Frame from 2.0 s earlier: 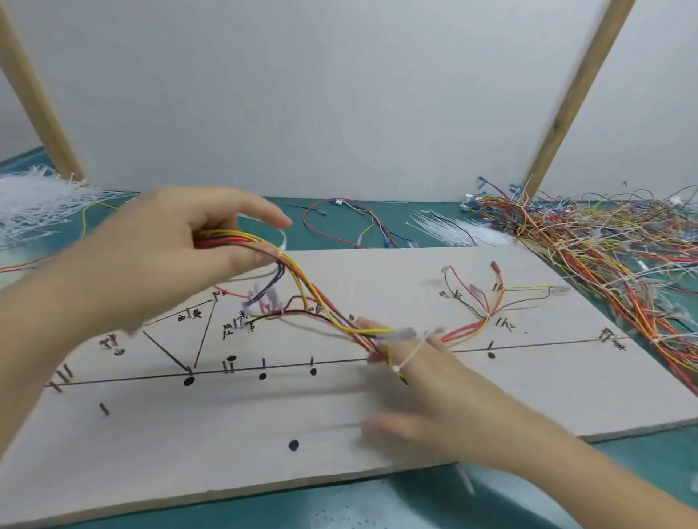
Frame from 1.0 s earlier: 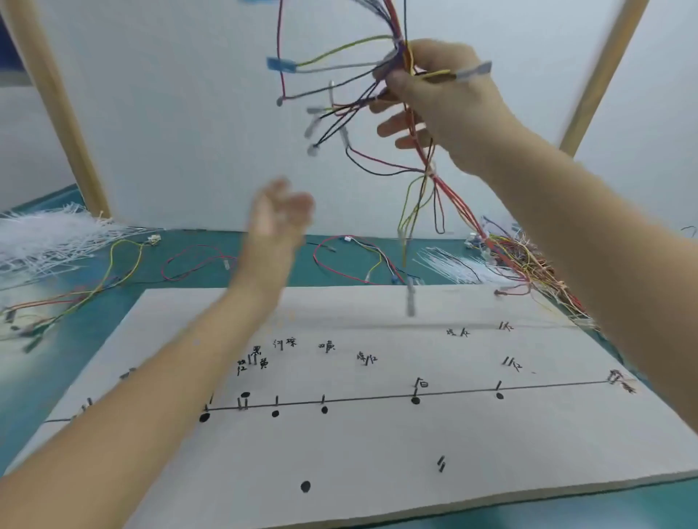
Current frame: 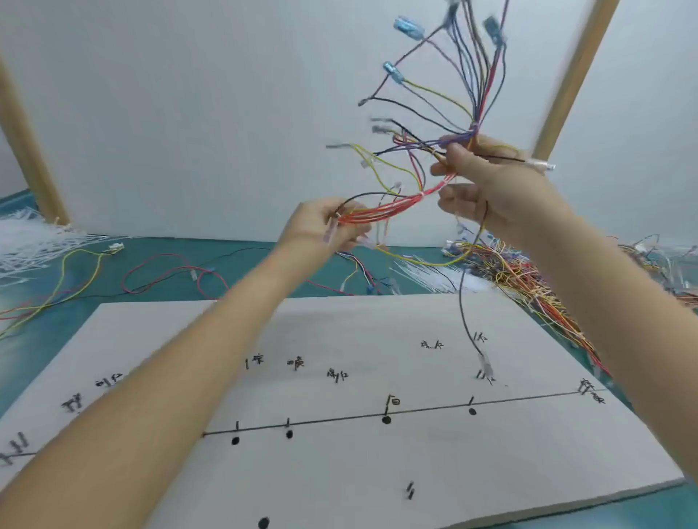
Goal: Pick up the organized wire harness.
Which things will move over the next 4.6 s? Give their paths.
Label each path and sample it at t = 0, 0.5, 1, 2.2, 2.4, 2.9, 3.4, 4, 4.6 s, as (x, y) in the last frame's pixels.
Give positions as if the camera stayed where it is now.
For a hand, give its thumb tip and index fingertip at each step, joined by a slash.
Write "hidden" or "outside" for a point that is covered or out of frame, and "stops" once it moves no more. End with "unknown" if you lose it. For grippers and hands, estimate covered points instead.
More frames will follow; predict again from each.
multicolored tied wire harness: (425, 193) (361, 268) (369, 300) (369, 290) (360, 242) (365, 256) (391, 280) (403, 322) (395, 357)
left hand: (373, 232)/(374, 223) (252, 312)/(264, 319) (255, 302)/(278, 276) (228, 326)/(224, 338) (204, 286)/(209, 296) (367, 380)/(362, 349) (323, 331)/(309, 316) (286, 370)/(283, 362) (243, 316)/(252, 331)
right hand: (445, 143)/(437, 142) (414, 240)/(411, 221) (414, 271)/(409, 255) (439, 255)/(436, 247) (461, 249)/(433, 226) (454, 218)/(446, 212) (450, 221)/(447, 234) (423, 237)/(431, 251) (418, 264)/(427, 276)

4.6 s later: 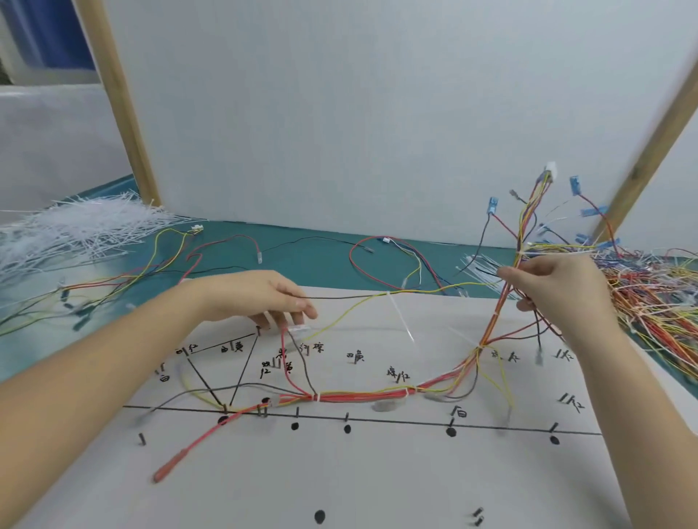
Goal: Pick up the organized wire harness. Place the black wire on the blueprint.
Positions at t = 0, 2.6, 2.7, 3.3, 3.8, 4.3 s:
multicolored tied wire harness: (464, 365) hidden (682, 306) outside hidden hidden

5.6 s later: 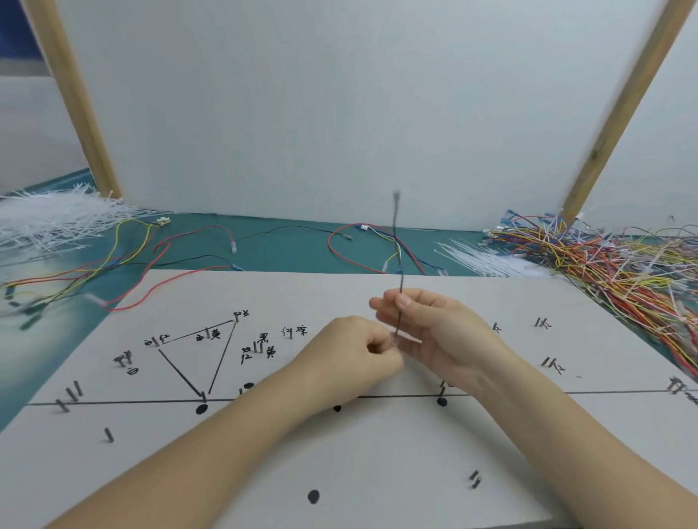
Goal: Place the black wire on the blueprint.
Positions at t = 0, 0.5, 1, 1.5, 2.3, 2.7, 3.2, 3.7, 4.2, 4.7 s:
black wire: (401, 278) (415, 307) (412, 305) (397, 296) (273, 350) (256, 364) (244, 412) stops
left hand: (392, 347)/(369, 362) (407, 336)/(413, 351) (391, 335)/(407, 336) (371, 328)/(370, 335) (280, 402)/(252, 395) (269, 414)/(242, 409) (274, 385)/(231, 428) (279, 353)/(293, 315) (270, 357)/(294, 340) (267, 356)/(287, 353)
right hand: (390, 299)/(384, 297) (438, 266)/(437, 268) (438, 269)/(451, 269) (461, 265)/(454, 250) (298, 282)/(295, 277) (272, 300)/(267, 293) (262, 323)/(261, 315) (377, 255)/(363, 251) (414, 258)/(404, 252) (444, 253)/(433, 250)

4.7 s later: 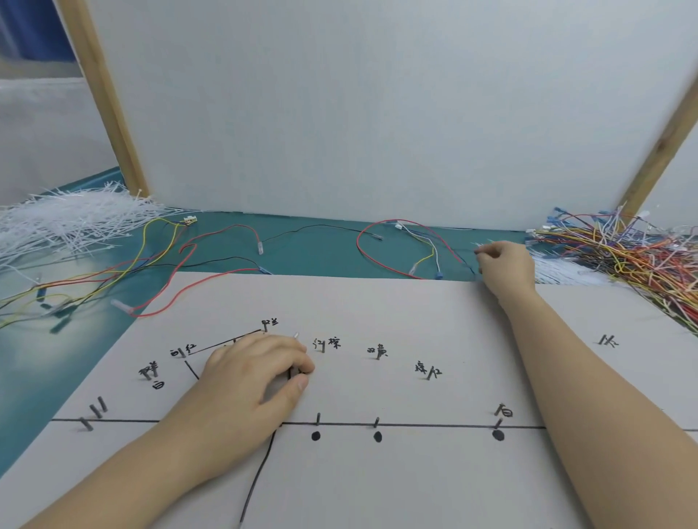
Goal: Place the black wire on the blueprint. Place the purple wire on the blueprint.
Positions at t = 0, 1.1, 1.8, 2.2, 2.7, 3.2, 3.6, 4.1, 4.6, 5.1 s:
purple double wire with white connector: (428, 242) (458, 243) (271, 273) (291, 301) (314, 306) (321, 355) (316, 368) (226, 359) (236, 344) (227, 345)
left hand: (301, 379)/(320, 370) (304, 374)/(321, 370) (260, 307)/(285, 303) (266, 319)/(270, 320) (248, 340)/(254, 331) (274, 331)/(293, 308) (280, 316)/(299, 324) (246, 303)/(259, 289) (250, 293)/(266, 311) (240, 337)/(233, 348)
right hand: (485, 257)/(473, 253) (470, 225)/(464, 222) (262, 303)/(281, 283) (301, 262)/(299, 251) (395, 230)/(398, 223) (322, 254)/(343, 244) (283, 286)/(305, 273) (293, 278)/(291, 267) (306, 270)/(305, 264) (312, 286)/(309, 285)

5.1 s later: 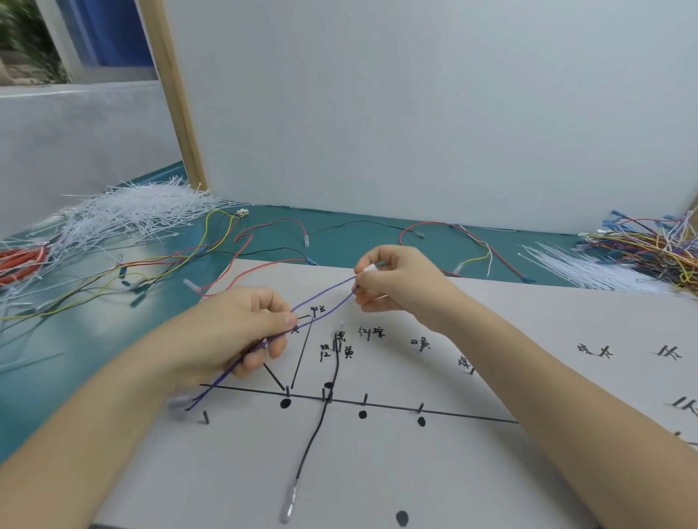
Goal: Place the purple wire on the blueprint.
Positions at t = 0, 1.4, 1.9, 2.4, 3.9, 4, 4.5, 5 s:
purple double wire with white connector: (278, 327) (308, 366) (293, 391) (287, 393) (266, 390) (262, 394) (275, 396) (280, 396)
left hand: (295, 319)/(289, 328) (310, 370)/(291, 395) (292, 385)/(259, 397) (266, 396)/(247, 397) (206, 319)/(227, 313) (214, 331)/(230, 333) (218, 327)/(229, 334) (284, 324)/(294, 337)
right hand: (360, 277)/(357, 275) (313, 303)/(315, 297) (312, 323)/(308, 307) (296, 397)/(274, 375) (260, 426)/(263, 363) (266, 423)/(259, 365) (282, 429)/(288, 407) (286, 420)/(285, 418)

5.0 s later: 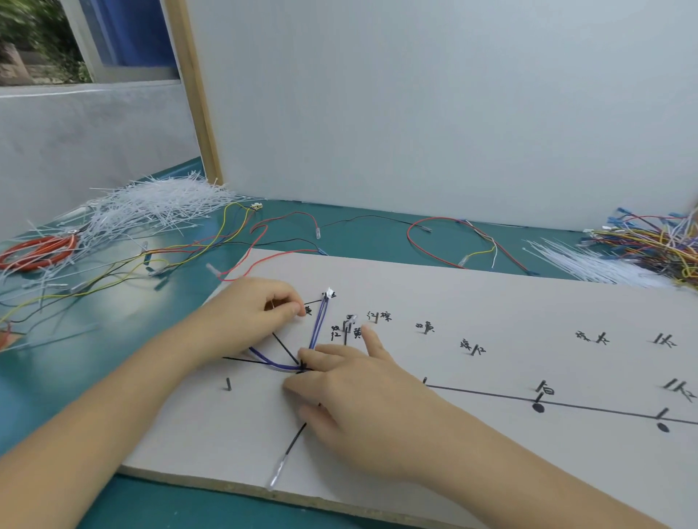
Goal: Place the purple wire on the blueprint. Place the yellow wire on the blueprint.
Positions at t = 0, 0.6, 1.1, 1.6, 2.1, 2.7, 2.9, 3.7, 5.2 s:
yellow and white wire pair with blue terminals: (489, 250) (489, 250) (491, 227) (466, 184) (327, 251) (353, 296) (349, 294) (393, 254) (262, 341)
left hand: (297, 306)/(306, 318) (279, 286)/(304, 285) (284, 290)/(305, 296) (287, 293)/(305, 304) (333, 219)/(348, 221) (384, 252)/(376, 258) (371, 251)/(370, 259) (383, 270)/(388, 276) (302, 307)/(306, 325)
right hand: (301, 387)/(298, 388) (493, 262)/(474, 248) (498, 237)/(489, 243) (487, 199)/(478, 193) (334, 313)/(316, 321) (384, 238)/(382, 238) (381, 244)/(378, 233) (438, 227)/(437, 211) (320, 279)/(325, 272)

